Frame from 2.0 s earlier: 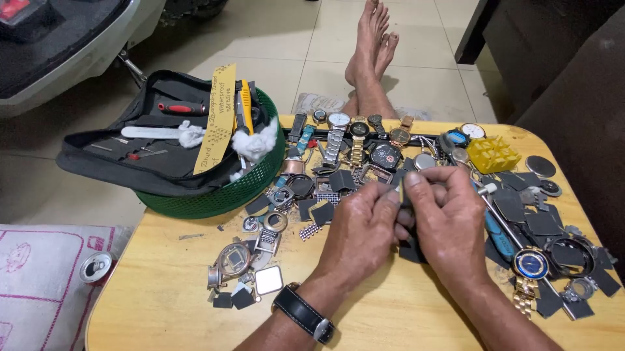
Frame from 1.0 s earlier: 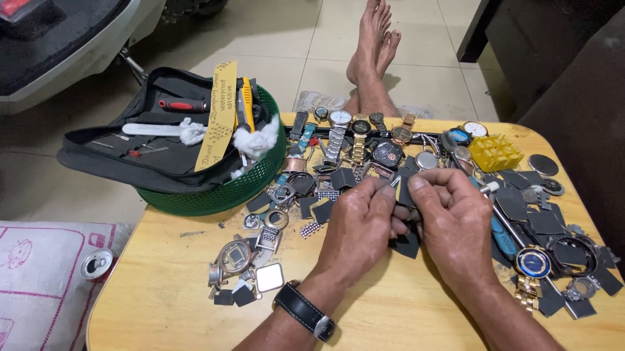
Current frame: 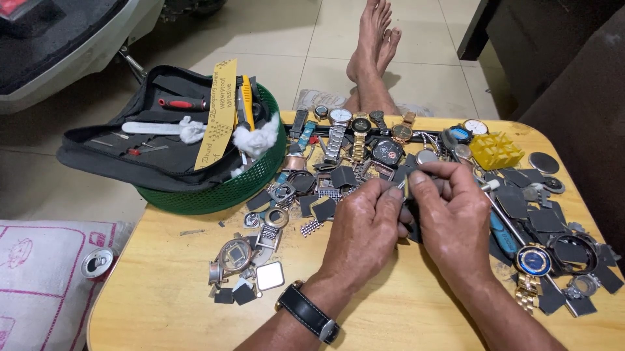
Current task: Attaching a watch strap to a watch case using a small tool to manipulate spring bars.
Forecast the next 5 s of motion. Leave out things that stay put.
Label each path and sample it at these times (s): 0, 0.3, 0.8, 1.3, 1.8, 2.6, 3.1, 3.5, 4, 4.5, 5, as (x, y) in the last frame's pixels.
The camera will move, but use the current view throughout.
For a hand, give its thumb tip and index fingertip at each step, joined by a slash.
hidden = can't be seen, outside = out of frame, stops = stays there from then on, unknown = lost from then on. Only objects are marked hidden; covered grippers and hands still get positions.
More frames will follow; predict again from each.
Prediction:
small silver metal watch part: (401, 186) (402, 188) (405, 192) (405, 191) (408, 197) (410, 198) (409, 197) (399, 186) (408, 194) (401, 190) (398, 181)
right hand: (421, 177)/(425, 168) (422, 173)/(427, 165) (423, 173)/(428, 165) (421, 173)/(423, 164) (423, 173)/(425, 162) (422, 179)/(435, 162) (419, 174)/(427, 167) (411, 178)/(419, 174) (421, 179)/(432, 162) (408, 190)/(412, 181) (414, 186)/(421, 174)

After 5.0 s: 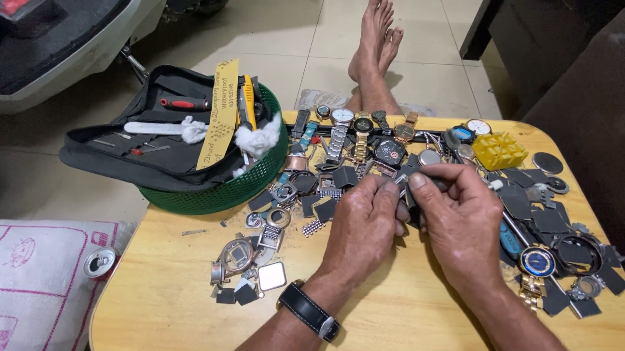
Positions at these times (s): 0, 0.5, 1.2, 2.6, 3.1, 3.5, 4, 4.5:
small silver metal watch part: (399, 180) (399, 186) (406, 194) (406, 192) (408, 195) (404, 191) (413, 199) (395, 179)
right hand: (415, 185)/(422, 173) (408, 190)/(415, 180) (415, 180)/(423, 174) (421, 181)/(426, 181) (429, 172)/(436, 175) (423, 177)/(432, 168) (425, 172)/(434, 164) (407, 172)/(405, 169)

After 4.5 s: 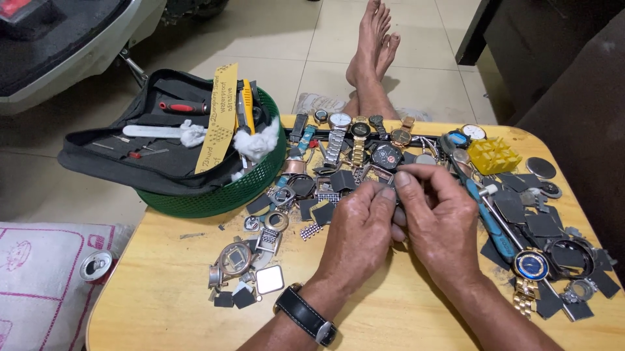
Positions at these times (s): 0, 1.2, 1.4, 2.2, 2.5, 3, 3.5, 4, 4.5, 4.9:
small silver metal watch part: (392, 183) (397, 187) (394, 190) (394, 196) (401, 201) (397, 199) (395, 195) (393, 189) (389, 188) (391, 193)
folded dark sandpaper piece with yellow backing: (396, 189) (398, 176) (397, 180) (398, 185) (403, 183) (400, 187) (399, 189) (397, 193) (393, 192) (394, 187)
left hand: (386, 193)/(404, 204) (390, 182)/(406, 195) (382, 179)/(398, 192) (385, 183)/(400, 197) (388, 188)/(403, 206) (385, 186)/(401, 202) (387, 187)/(401, 203) (384, 185)/(398, 199) stops
right hand: (403, 176)/(402, 173) (399, 165)/(402, 155) (404, 168)/(409, 154) (403, 174)/(395, 167) (414, 171)/(411, 162) (410, 174)/(410, 163) (413, 176)/(416, 164) (407, 177)/(417, 162) (400, 178)/(409, 164) (403, 178)/(404, 166)

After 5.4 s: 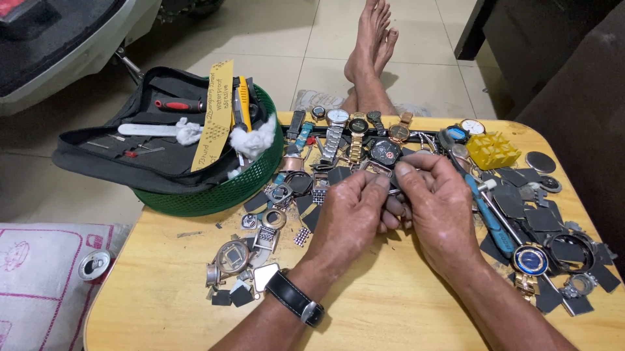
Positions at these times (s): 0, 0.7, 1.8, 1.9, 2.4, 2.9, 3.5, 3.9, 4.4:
left hand: (382, 181)/(393, 193) (385, 188)/(395, 188) (387, 187)/(397, 190) (388, 189)/(398, 192) (392, 189)/(402, 190) (382, 187)/(396, 189) stops

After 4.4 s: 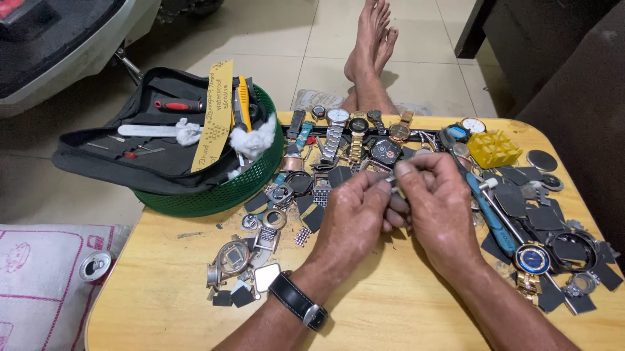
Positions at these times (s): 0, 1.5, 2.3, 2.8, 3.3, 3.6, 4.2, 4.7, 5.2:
small silver metal watch part: (392, 183) (391, 186) (395, 187) (393, 185) (402, 192) (401, 192) (397, 191) (394, 188) (389, 186)
left hand: (381, 186)/(394, 186) (383, 186)/(396, 191) (386, 188)/(399, 190) (385, 188)/(398, 187) (391, 193)/(403, 195) (391, 193)/(402, 192) (389, 191)/(402, 187) (385, 190)/(400, 187) (379, 190)/(392, 182)
right hand: (401, 165)/(403, 164) (406, 166)/(400, 168) (411, 164)/(418, 159) (409, 168)/(417, 155) (416, 164)/(423, 156) (412, 167)/(419, 157) (411, 166)/(418, 158) (406, 169)/(414, 161) (401, 173)/(413, 159)

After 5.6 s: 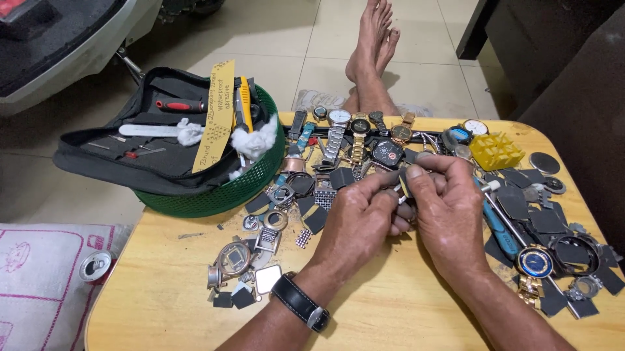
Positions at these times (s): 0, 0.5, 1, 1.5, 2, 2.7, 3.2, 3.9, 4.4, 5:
small silver metal watch part: (399, 195) (403, 196) (393, 187) (390, 183) (395, 190) (393, 186) (391, 187) (399, 191) stops
folded dark sandpaper piece with yellow backing: (405, 183) (409, 183) (400, 188) (394, 195) (398, 189) (398, 188) (396, 192) (403, 184) stops
left hand: (389, 196)/(401, 177) (385, 200)/(401, 176) (384, 192)/(398, 178) (380, 182)/(384, 183) (384, 188)/(391, 179) (382, 188)/(391, 187) (381, 186)/(388, 183) (386, 187)/(397, 185) stops
right hand: (416, 170)/(423, 162) (421, 169)/(423, 164) (406, 173)/(416, 164) (401, 178)/(411, 166) (402, 176)/(410, 164) (405, 174)/(409, 162) (403, 176)/(406, 162) (408, 168)/(417, 158) (402, 172)/(411, 165) (410, 171)/(422, 155)

